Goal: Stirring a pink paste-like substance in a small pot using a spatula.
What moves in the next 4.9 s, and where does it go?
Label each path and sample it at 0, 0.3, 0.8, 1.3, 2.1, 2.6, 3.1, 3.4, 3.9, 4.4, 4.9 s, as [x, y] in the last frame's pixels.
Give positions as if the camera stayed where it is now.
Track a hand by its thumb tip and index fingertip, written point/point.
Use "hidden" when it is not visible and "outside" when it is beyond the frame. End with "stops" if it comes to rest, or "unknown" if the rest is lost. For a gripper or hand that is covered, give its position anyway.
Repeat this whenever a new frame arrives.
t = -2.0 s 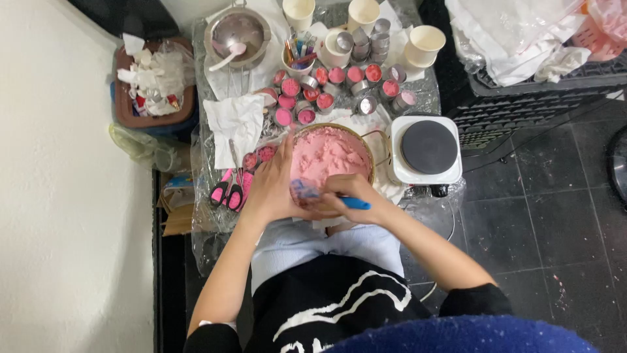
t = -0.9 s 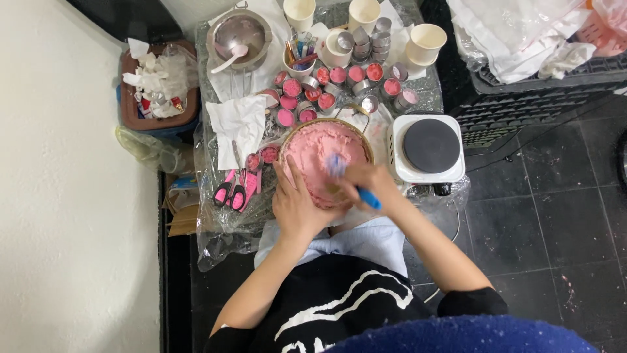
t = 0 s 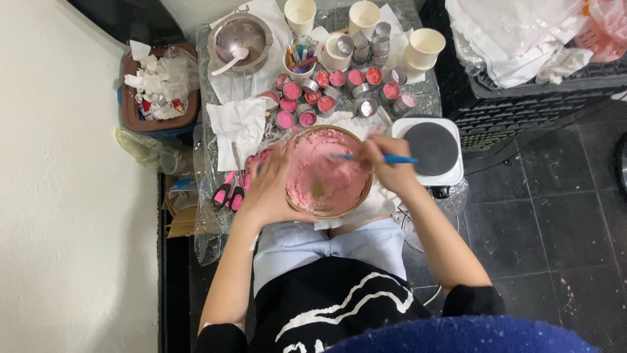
blue spatula: [374, 158] [334, 198] [327, 186] [384, 156] [362, 158] [385, 165] [372, 169] [372, 170] [371, 174] [374, 174] [376, 166]
thin metal scraper knife: [237, 162] [237, 162] [237, 162] [237, 162] [237, 162] [237, 165] [316, 173] [338, 172] [322, 172] [325, 178] [324, 180]
left hand: [314, 226]/[287, 137] [314, 223]/[282, 136] [307, 226]/[289, 135] [338, 241]/[292, 172] [251, 189]/[238, 181] [240, 180]/[234, 183] [303, 182]/[296, 179] [332, 189]/[327, 186] [321, 183]/[318, 183] [325, 189]/[324, 184] [321, 186]/[321, 186]
right hand: [362, 144]/[359, 160] [322, 196]/[332, 200] [318, 202]/[324, 198] [384, 143]/[386, 163] [380, 146]/[376, 152] [425, 153]/[404, 168] [410, 161]/[392, 175] [411, 164]/[393, 177] [411, 168]/[392, 183] [413, 169]/[395, 184] [420, 164]/[402, 179]

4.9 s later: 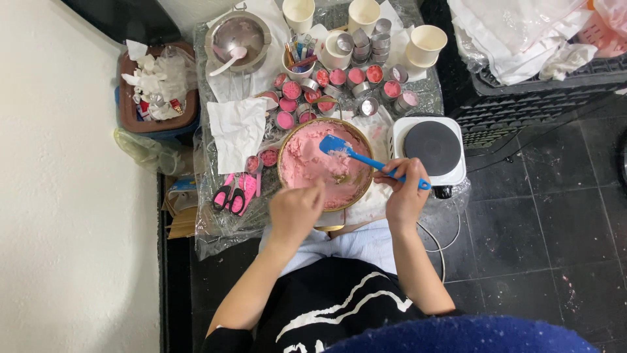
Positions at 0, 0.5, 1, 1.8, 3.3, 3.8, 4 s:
blue spatula: [374, 164] [378, 164] [370, 180] [368, 166] stops
thin metal scraper knife: [321, 179] [305, 168] [316, 168] [335, 172] [330, 171] [343, 173] [338, 172]
left hand: [319, 184]/[319, 185] [306, 178]/[302, 183] [315, 178]/[312, 182] [329, 188]/[329, 180] [328, 184]/[330, 175] [340, 192]/[340, 184] [334, 187]/[334, 180]
right hand: [418, 161]/[401, 176] [424, 162]/[406, 177] [402, 175]/[388, 191] [394, 173]/[387, 174] [401, 172]/[393, 173] stops

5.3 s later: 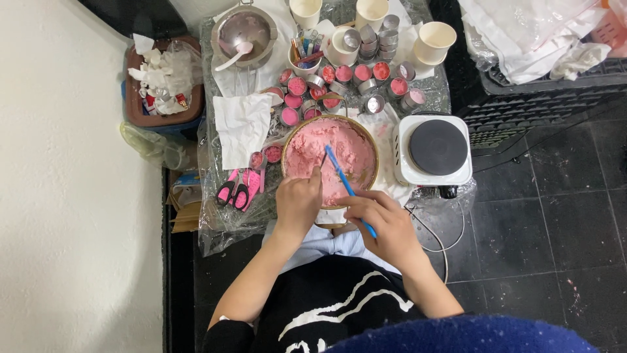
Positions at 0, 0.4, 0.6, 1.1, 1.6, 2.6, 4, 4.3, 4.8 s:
blue spatula: [350, 190] [359, 191] [353, 181] [371, 186] [387, 169] [389, 164] [367, 123] [357, 112] [342, 108]
thin metal scraper knife: [321, 165] [316, 165] [324, 164] [317, 157] [281, 163] [246, 163] [251, 155] stops
left hand: [316, 178]/[315, 169] [309, 183]/[311, 170] [312, 184]/[316, 170] [302, 181]/[308, 162] [282, 172]/[280, 169] [247, 168]/[244, 166] [347, 218]/[286, 146] [345, 219]/[282, 146] [340, 224]/[283, 145]
right hand: [353, 221]/[350, 212] [372, 208]/[370, 208] [355, 209]/[351, 201] [384, 203]/[384, 205] [396, 169]/[398, 166] [391, 162]/[398, 156] [371, 119]/[378, 113] [362, 103]/[370, 97] [342, 102]/[346, 93]

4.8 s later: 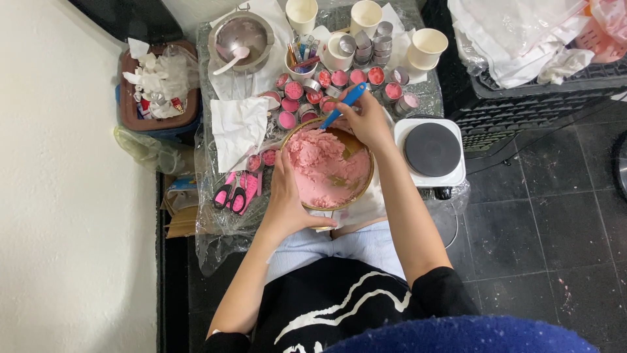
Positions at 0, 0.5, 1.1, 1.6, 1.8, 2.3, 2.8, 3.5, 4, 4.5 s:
blue spatula: [339, 110] [329, 156] [380, 147] [364, 133] [357, 127] [338, 121] [321, 143] [365, 151] stops
left hand: [337, 225]/[281, 146] [336, 224]/[277, 149] [344, 216]/[288, 140] [341, 216]/[289, 144] [340, 216]/[291, 144] [337, 216]/[293, 146] [338, 215]/[288, 145] [273, 134]/[275, 124] [281, 131]/[278, 130] [323, 128]/[326, 118]
right hand: [339, 104]/[343, 96] [341, 161]/[341, 153] [381, 145]/[392, 141] [368, 130]/[376, 126] [362, 124]/[368, 118] [342, 114]/[349, 107] [322, 144]/[323, 136] [373, 152]/[376, 146] [377, 153]/[380, 148] [377, 155]/[380, 151]

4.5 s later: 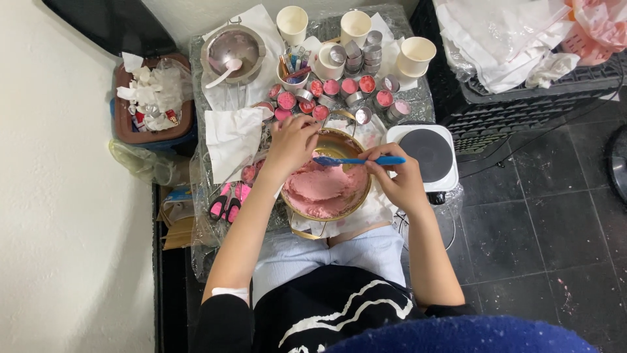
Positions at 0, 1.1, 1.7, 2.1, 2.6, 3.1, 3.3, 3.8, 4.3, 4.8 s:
blue spatula: [360, 161] [380, 158] [360, 154] [376, 147] [358, 130] [337, 149] [358, 128] [306, 146] [325, 134] [298, 153]
left hand: [316, 138]/[319, 128] [333, 226]/[302, 138] [336, 225]/[302, 139] [336, 225]/[302, 140] [337, 226]/[303, 140] [334, 226]/[296, 141] [330, 226]/[275, 152] [311, 223]/[274, 138] [331, 221]/[272, 150] [307, 221]/[274, 131]
right hand: [368, 162]/[371, 158] [381, 160]/[399, 153] [365, 154]/[381, 147] [382, 146]/[396, 140] [363, 127]/[374, 116] [335, 153]/[340, 142] [360, 125]/[370, 114] [307, 147]/[308, 139] [329, 125]/[338, 122] [297, 150]/[300, 140]

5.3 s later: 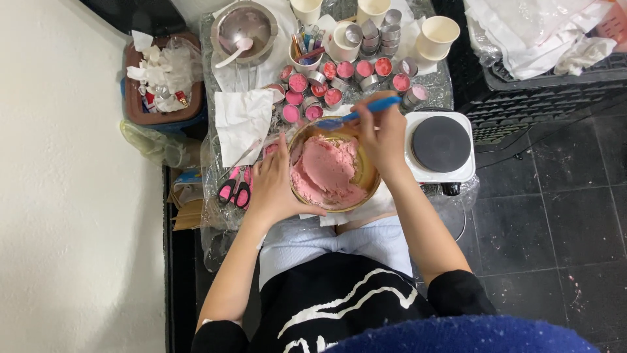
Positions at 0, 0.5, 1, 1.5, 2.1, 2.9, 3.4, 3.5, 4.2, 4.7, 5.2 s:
blue spatula: [357, 114] [318, 135] [327, 156] [328, 162] [365, 177] [364, 182] [382, 152] [355, 152] [346, 125] [339, 135] [338, 141]
left hand: [325, 217]/[278, 132] [321, 213]/[277, 128] [317, 214]/[278, 127] [317, 212]/[283, 128] [322, 209]/[288, 133] [330, 207]/[282, 140] [333, 207]/[285, 143] stops
right hand: [361, 107]/[369, 103] [319, 130]/[326, 126] [327, 145]/[327, 151] [332, 158]/[325, 159] [361, 177]/[367, 176] [364, 177]/[365, 182] [394, 136]/[386, 146] [356, 137]/[354, 141] [343, 106]/[344, 119] [344, 114]/[341, 129] [343, 121]/[342, 133]

